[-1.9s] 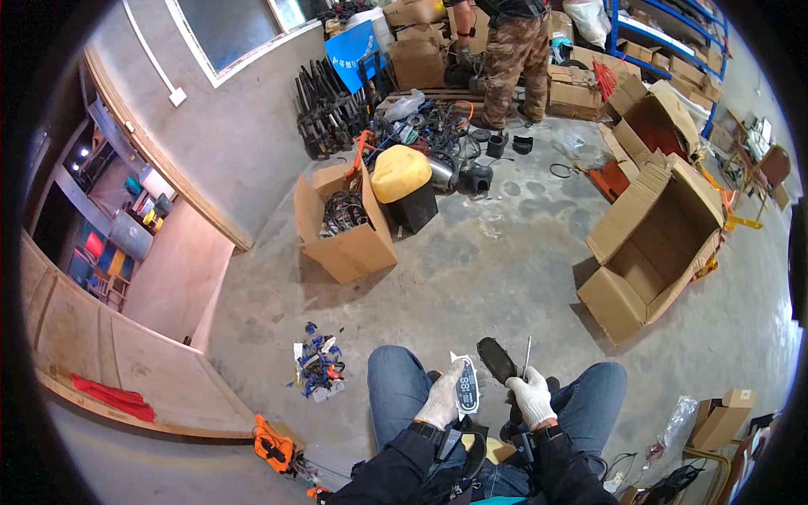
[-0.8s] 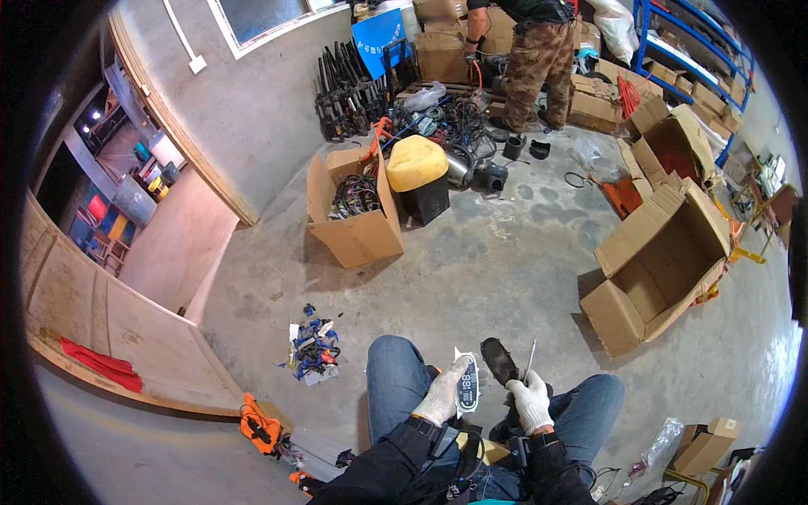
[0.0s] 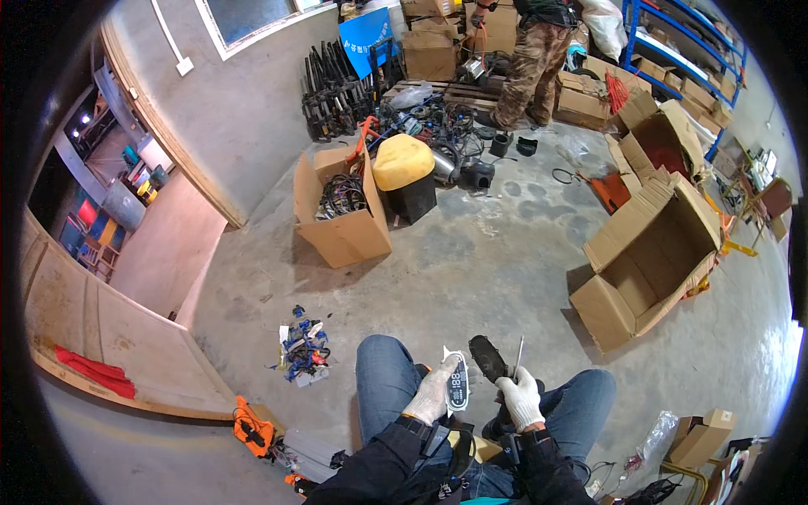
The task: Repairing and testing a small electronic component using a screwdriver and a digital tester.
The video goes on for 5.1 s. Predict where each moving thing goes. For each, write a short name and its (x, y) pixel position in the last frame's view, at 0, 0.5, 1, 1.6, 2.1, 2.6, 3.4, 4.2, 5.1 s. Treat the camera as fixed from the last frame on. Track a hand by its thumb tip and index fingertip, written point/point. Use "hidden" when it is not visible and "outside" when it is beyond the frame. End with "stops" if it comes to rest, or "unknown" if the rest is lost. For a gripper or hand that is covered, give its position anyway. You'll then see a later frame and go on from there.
black oval display cover: (487, 357) (487, 358) (484, 358) (484, 361) (489, 359) (489, 362) (494, 359) (592, 434) (539, 450)
screwdriver with red and black handle: (516, 369) (517, 368) (516, 368) (519, 369) (523, 368) (523, 369) (530, 368) (600, 455) (549, 461)
right hand: (500, 380)/(503, 377) (500, 380)/(503, 378) (501, 380)/(502, 376) (505, 380)/(507, 379) (509, 378)/(510, 377) (509, 379)/(511, 377) (516, 376)/(516, 372) (587, 446)/(583, 448) (539, 463)/(534, 467)

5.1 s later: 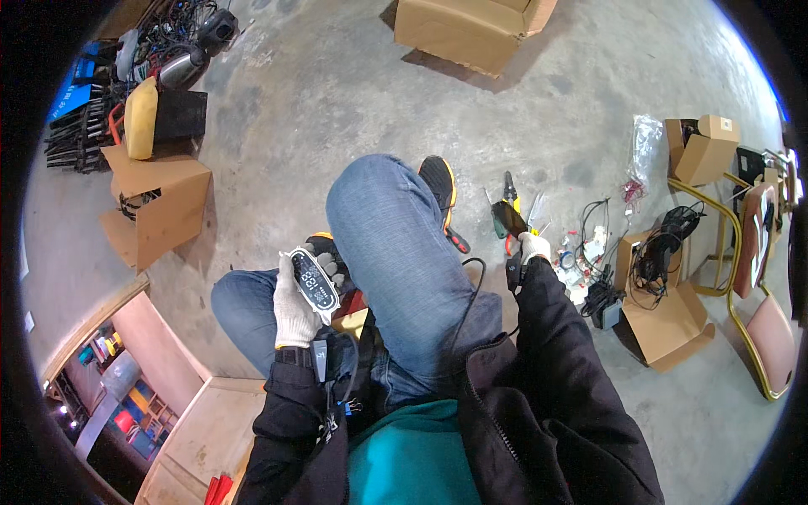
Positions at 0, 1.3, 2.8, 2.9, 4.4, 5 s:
white-rimmed digital display panel: (313, 282) (322, 261) (331, 279) (330, 276) (296, 239) (297, 246)
screwdriver with red and black handle: (529, 225) (254, 185) (324, 236) (325, 231) (328, 202) (328, 210)
left hand: (279, 256)/(309, 248) (303, 248)/(316, 233) (325, 267)/(332, 239) (323, 265)/(329, 235) (279, 259)/(281, 243) (271, 265)/(273, 247)
right hand: (518, 233)/(517, 239) (238, 217)/(245, 152) (309, 260)/(318, 249) (311, 256)/(319, 245) (312, 222)/(317, 211) (314, 231)/(320, 221)

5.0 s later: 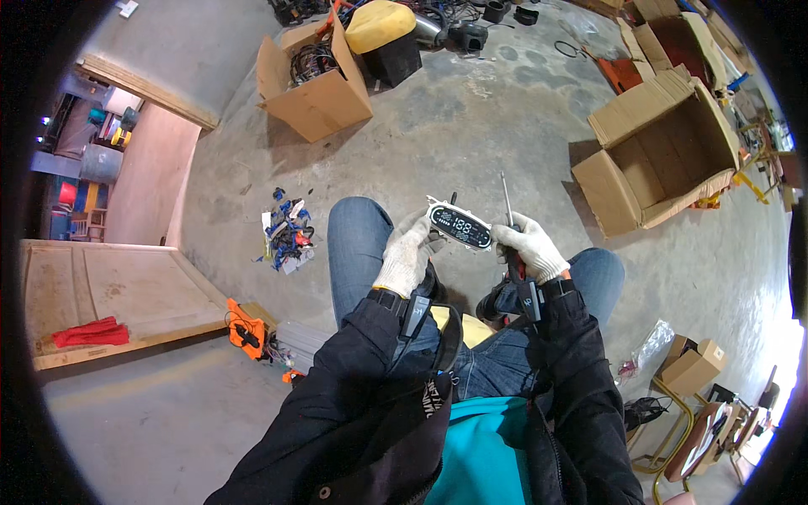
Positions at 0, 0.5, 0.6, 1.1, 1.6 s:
white-rimmed digital display panel: (460, 226) (459, 223) (460, 224) (461, 222) (438, 238)
screwdriver with red and black handle: (511, 226) (511, 226) (511, 225) (512, 228) (477, 252)
left hand: (424, 219)/(429, 210) (411, 210)/(428, 212) (414, 210)/(433, 212) (447, 221)/(454, 208) (435, 226)/(449, 221)
right hand: (494, 229)/(492, 227) (494, 229)/(494, 227) (495, 230)/(494, 228) (495, 233)/(493, 230) (463, 261)/(456, 251)

